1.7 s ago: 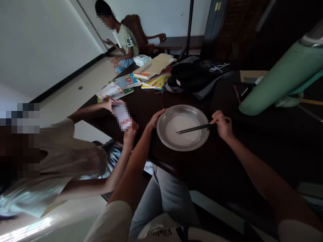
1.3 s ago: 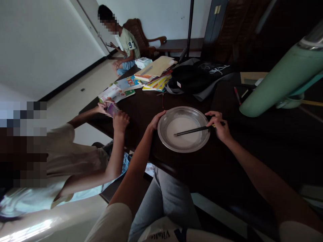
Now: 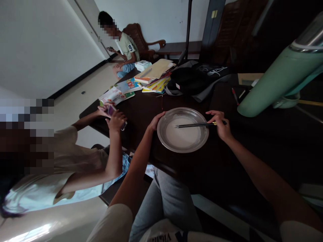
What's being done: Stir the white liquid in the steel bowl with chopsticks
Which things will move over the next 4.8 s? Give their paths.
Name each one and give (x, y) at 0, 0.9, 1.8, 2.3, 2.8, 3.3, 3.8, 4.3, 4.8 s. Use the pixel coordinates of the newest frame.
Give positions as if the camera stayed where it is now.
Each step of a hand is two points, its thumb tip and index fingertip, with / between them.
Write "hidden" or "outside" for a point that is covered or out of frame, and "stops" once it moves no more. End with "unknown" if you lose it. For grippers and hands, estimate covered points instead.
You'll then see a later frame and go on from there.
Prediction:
pair of black chopsticks: (201, 124) (203, 126) (201, 126) (206, 126) (199, 127) (205, 124) (208, 127) (200, 129) (206, 124)
right hand: (217, 116)/(207, 124) (220, 116)/(209, 125) (219, 117)/(208, 126) (224, 115)/(212, 125) (217, 116)/(207, 125) (222, 115)/(211, 124) (226, 113)/(214, 125) (219, 115)/(209, 125) (222, 115)/(211, 125)

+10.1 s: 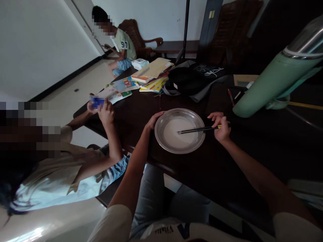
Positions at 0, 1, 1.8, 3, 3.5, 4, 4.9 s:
right hand: (223, 118)/(209, 129) (218, 116)/(211, 128) (219, 115)/(213, 127) (218, 114)/(216, 126) (215, 115)/(213, 125) (216, 115)/(213, 124) (216, 121)/(219, 122)

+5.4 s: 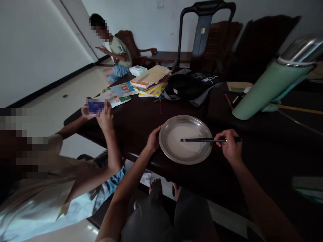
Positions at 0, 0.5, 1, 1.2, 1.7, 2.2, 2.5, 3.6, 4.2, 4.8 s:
pair of black chopsticks: (211, 140) (221, 143) (216, 147) (207, 144) (214, 144) (217, 146) (208, 147) (217, 146) (216, 140) (224, 141)
left hand: (162, 127)/(166, 126) (160, 136)/(163, 134) stops
right hand: (230, 131)/(224, 137) (235, 135)/(227, 140) (231, 138)/(229, 138) (222, 140)/(223, 139) (236, 136)/(231, 139) (244, 143)/(230, 148) (241, 146)/(218, 148) (236, 138)/(227, 148) (229, 141)/(226, 139) (242, 138)/(234, 144)

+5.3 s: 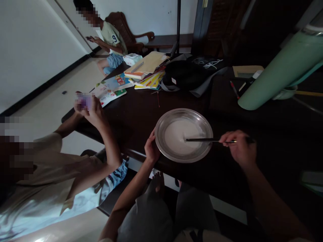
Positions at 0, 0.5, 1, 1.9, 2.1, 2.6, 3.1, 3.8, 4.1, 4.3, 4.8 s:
pair of black chopsticks: (219, 141) (206, 140) (223, 140) (206, 139) (218, 144) (207, 137) (219, 141) (217, 142) (217, 138) (206, 140) (215, 139)
right hand: (236, 134)/(225, 144) (225, 140)/(216, 146) (235, 134)/(228, 144) (223, 140)/(217, 147) (232, 136)/(224, 145) (222, 138)/(218, 147) (231, 136)/(224, 147) (229, 135)/(225, 146) (229, 135)/(224, 146) (221, 138)/(217, 147) (229, 135)/(222, 144)

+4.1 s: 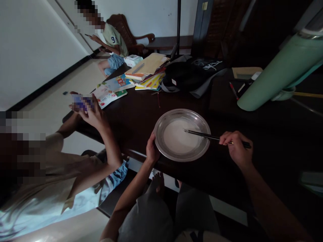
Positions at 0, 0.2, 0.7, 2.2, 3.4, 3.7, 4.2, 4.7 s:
pair of black chopsticks: (216, 138) (206, 140) (215, 140) (213, 138) (218, 142) (217, 140) (212, 143) (207, 140)
right hand: (228, 135)/(223, 146) (220, 138)/(217, 148) (228, 136)/(221, 144) (227, 136)/(218, 143) (232, 135)/(223, 144) (231, 135)/(222, 144) (227, 136)/(219, 144) (220, 140)/(214, 147)

